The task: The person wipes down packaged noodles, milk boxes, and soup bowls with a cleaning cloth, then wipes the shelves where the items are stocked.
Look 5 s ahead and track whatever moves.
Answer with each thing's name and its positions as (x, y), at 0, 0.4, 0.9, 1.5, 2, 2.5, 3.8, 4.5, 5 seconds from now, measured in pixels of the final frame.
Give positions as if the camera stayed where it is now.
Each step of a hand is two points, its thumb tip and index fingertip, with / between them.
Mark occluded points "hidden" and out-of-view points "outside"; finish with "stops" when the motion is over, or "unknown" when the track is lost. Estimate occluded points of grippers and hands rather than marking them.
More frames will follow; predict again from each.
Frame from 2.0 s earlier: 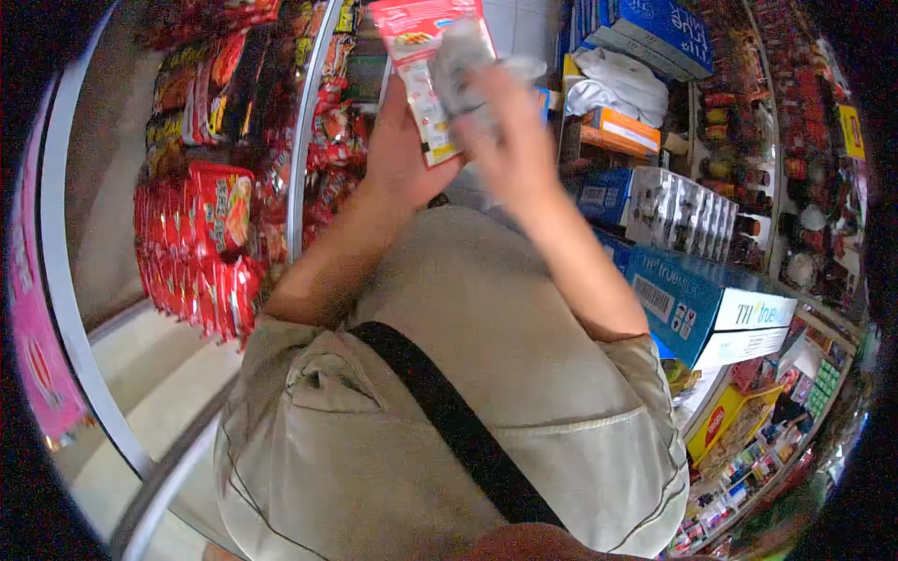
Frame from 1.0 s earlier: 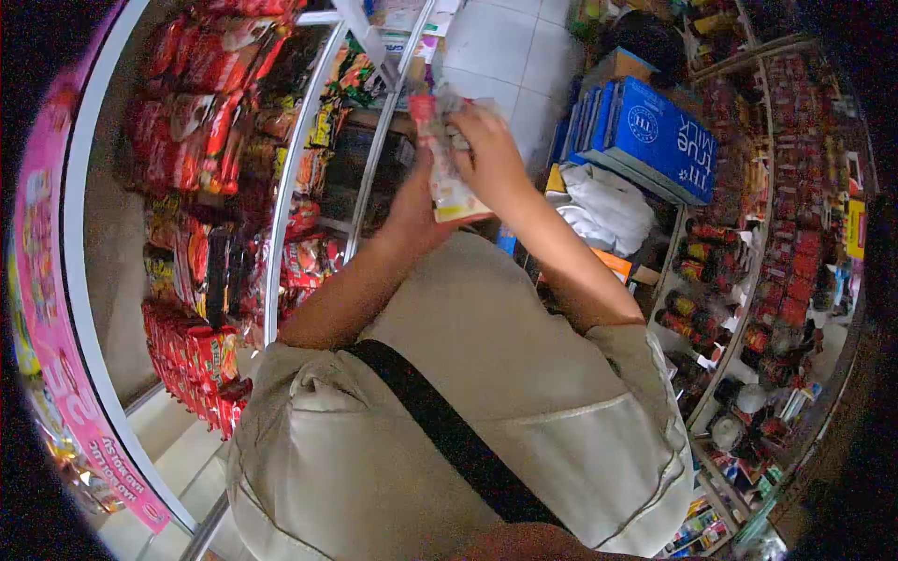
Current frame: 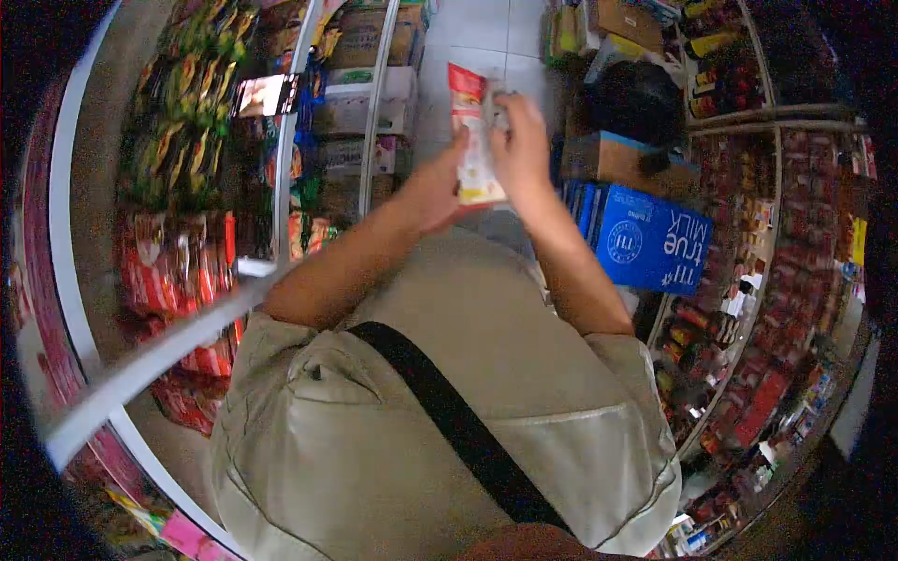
red and orange food packet: (474, 137) outside outside outside hidden hidden hidden hidden hidden
grey cleaning cloth: (497, 109) outside outside outside hidden hidden hidden hidden hidden
left hand: (460, 127)/(496, 137) outside outside outside unknown
right hand: (496, 132)/(496, 101) (570, 6)/outside outside outside unknown

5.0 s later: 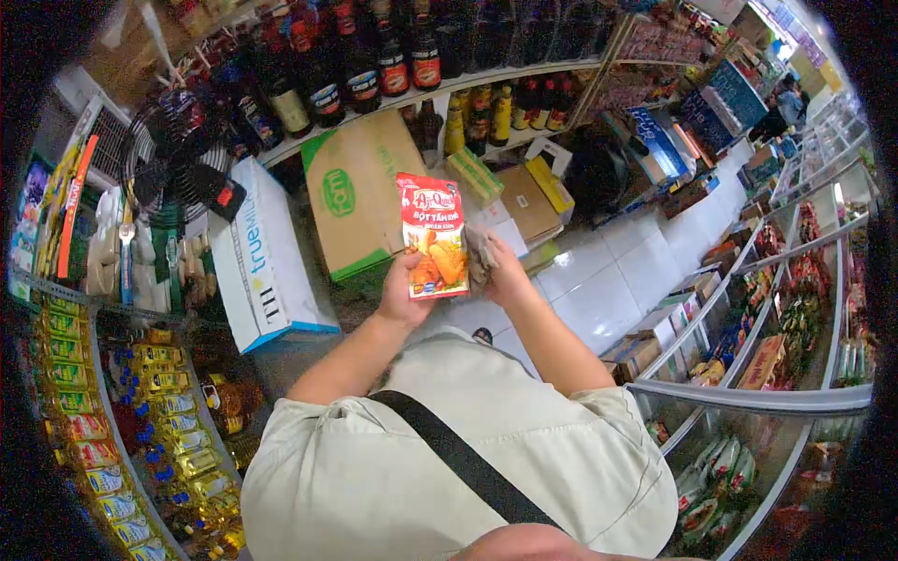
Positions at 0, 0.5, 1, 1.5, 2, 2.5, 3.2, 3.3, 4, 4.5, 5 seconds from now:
red and orange food packet: (434, 236) (618, 208) (660, 197) (705, 168) (750, 180) (756, 168) (787, 158) (789, 158) (777, 130) (769, 106) hidden
grey cleaning cloth: (481, 255) (625, 247) (670, 222) (716, 197) (771, 187) (758, 174) (781, 164) (784, 155) (769, 129) (759, 114) (764, 114)
left hand: (416, 252)/(436, 234) (580, 199)/(589, 195) (654, 215)/(652, 215) (700, 159)/(698, 164) (745, 172)/(742, 176) (757, 159)/(755, 161) (783, 148)/(782, 153) (785, 149)/(785, 153) (772, 120)/(772, 124) (756, 108)/(756, 111) (764, 113)/(763, 114)
right hand: (478, 236)/(468, 228) (625, 232)/(621, 217) (675, 205)/(674, 202) (719, 189)/(718, 187) (766, 187)/(772, 185) (760, 177)/(757, 173) (782, 167)/(781, 164) (787, 159)/(784, 155) (782, 134)/(778, 135) (774, 110)/(771, 109) (757, 73)/(753, 73)

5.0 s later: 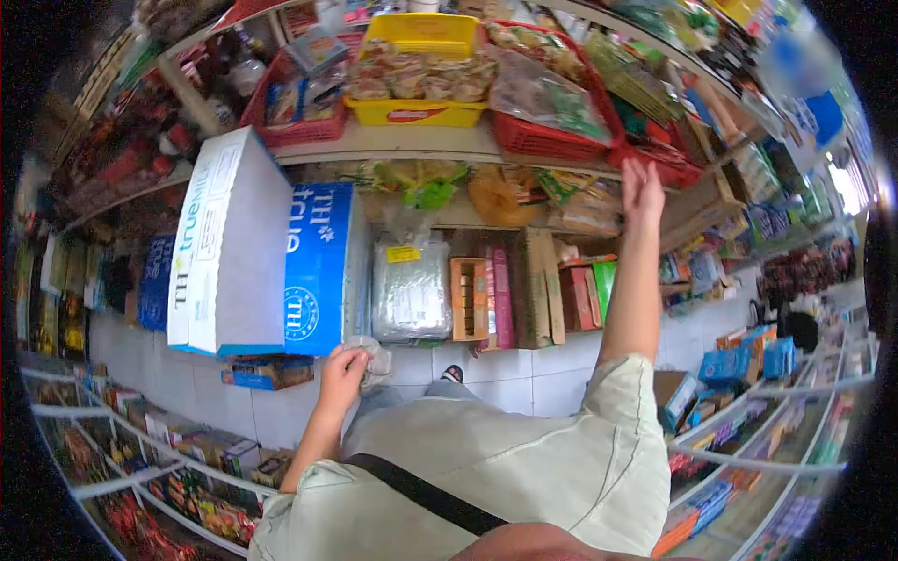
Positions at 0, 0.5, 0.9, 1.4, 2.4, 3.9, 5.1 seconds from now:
grey cleaning cloth: (368, 359) (305, 368) (246, 299) (283, 220) (185, 292) (173, 232) hidden
left hand: (364, 356)/(367, 357) (289, 372)/(297, 354) (183, 377)/(166, 351) (193, 343)/(183, 318) (183, 324)/(162, 256) (179, 246)/(173, 225) (220, 260)/(240, 260)
right hand: (652, 164)/(639, 162) (317, 374)/(306, 339) (248, 316)/(255, 282) (278, 230)/(285, 210) (188, 317)/(158, 278) (178, 312)/(177, 286) (177, 314)/(180, 286)

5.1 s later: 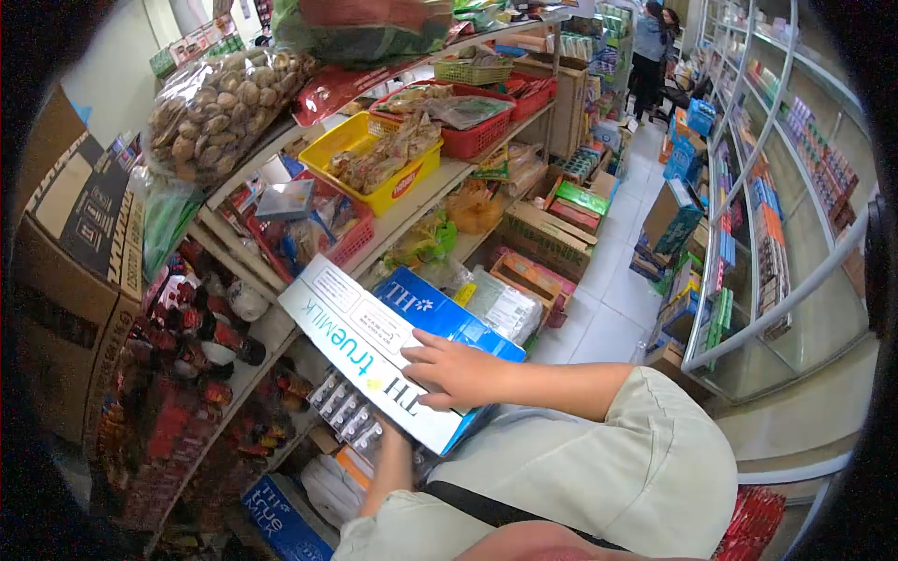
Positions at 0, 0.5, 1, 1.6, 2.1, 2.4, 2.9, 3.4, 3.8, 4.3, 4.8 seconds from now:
grey cleaning cloth: hidden (338, 362) (443, 354) (455, 356) (408, 330) (459, 365) (438, 340) hidden hidden hidden hidden
left hand: (381, 378)/(396, 365) (334, 369)/(330, 343) (454, 383)/(434, 353) (458, 374)/(439, 345) (448, 368)/(432, 345) (410, 363)/(401, 346) (420, 484)/(408, 483) (512, 510)/(507, 511) outside outside outside
right hand: (428, 400)/(410, 372) (424, 400)/(405, 365) (446, 379)/(434, 348) (460, 361)/(444, 348) (419, 339)/(402, 329) (468, 368)/(453, 366) (442, 328)/(432, 326) (470, 377)/(455, 368) (475, 361)/(466, 352) (476, 363)/(476, 352) (429, 527)/(433, 519)

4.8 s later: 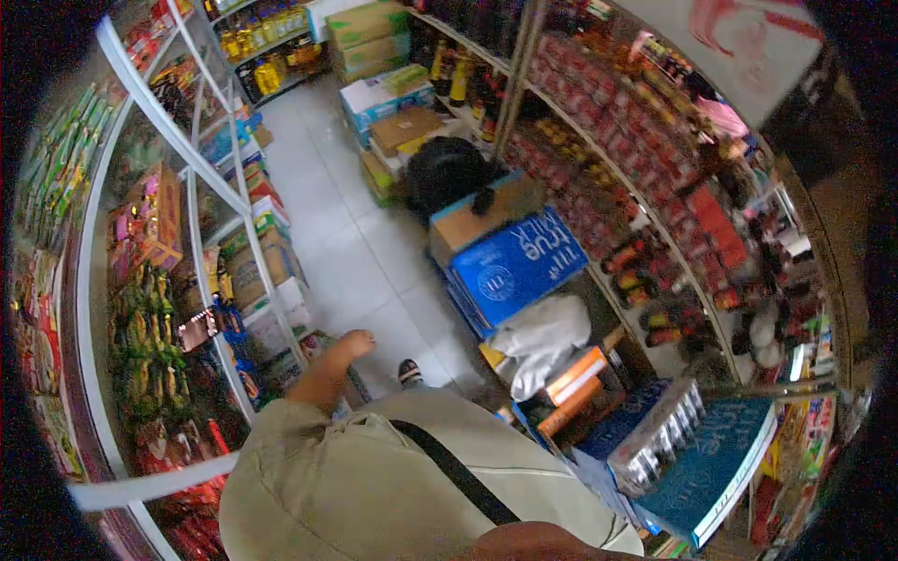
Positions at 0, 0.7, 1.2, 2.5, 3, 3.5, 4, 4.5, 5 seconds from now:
grey cleaning cloth: hidden hidden (289, 80) (151, 50) (154, 49) (126, 80) (120, 92) (145, 64) (155, 46)
left hand: (374, 344)/(370, 340) (337, 250)/(333, 254) (173, 85)/(172, 81) (159, 45)/(152, 47) (154, 59)/(146, 59) (151, 62)/(141, 61) (148, 76)/(137, 75) stops
right hand: (542, 450)/(544, 452) (441, 231)/(443, 226) (284, 81)/(283, 74) (153, 54)/(153, 53) (156, 48)/(152, 50) (130, 78)/(126, 83) (126, 86)/(119, 92) (153, 58)/(146, 64) (158, 48)/(156, 50)

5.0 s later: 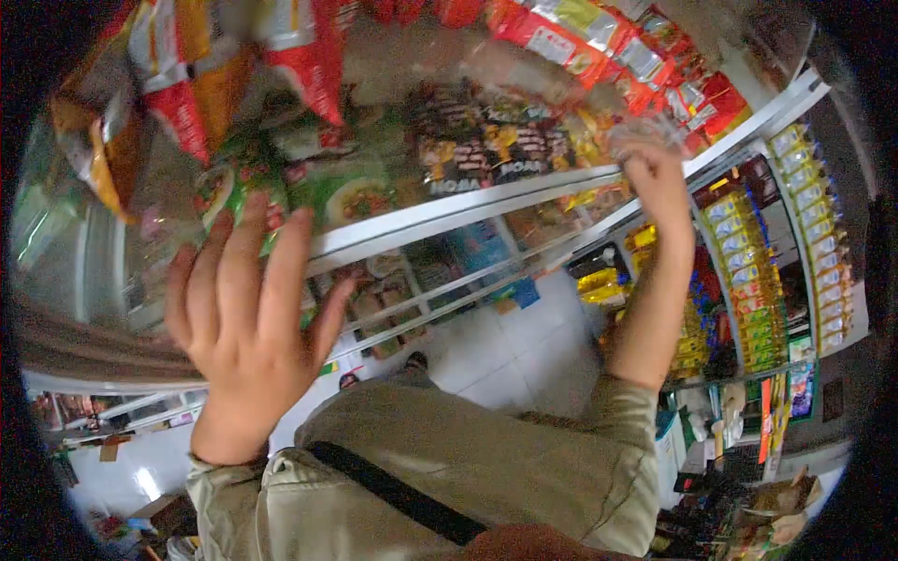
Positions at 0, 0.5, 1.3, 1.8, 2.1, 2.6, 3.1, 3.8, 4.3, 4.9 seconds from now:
grey cleaning cloth: (638, 137) (661, 131) (684, 153) (692, 153) (691, 172) (694, 174) (705, 173) (661, 161) (622, 183) (330, 284)
left hand: (329, 276)/(288, 211) (291, 288)/(234, 222) (233, 276)/(181, 231) (211, 287)/(161, 239) (261, 276)/(200, 222) (205, 300)/(162, 252) (217, 294)/(171, 250) (286, 267)/(209, 235) (295, 254)/(269, 221) (207, 442)/(155, 482)
right hand: (628, 159)/(621, 147) (668, 134)/(666, 126) (683, 157)/(680, 151) (691, 155)/(688, 154) (697, 177)/(695, 174) (679, 176)/(685, 165) (694, 175)/(700, 163) (642, 170)/(643, 158) (561, 205)/(572, 165) (207, 358)/(166, 336)

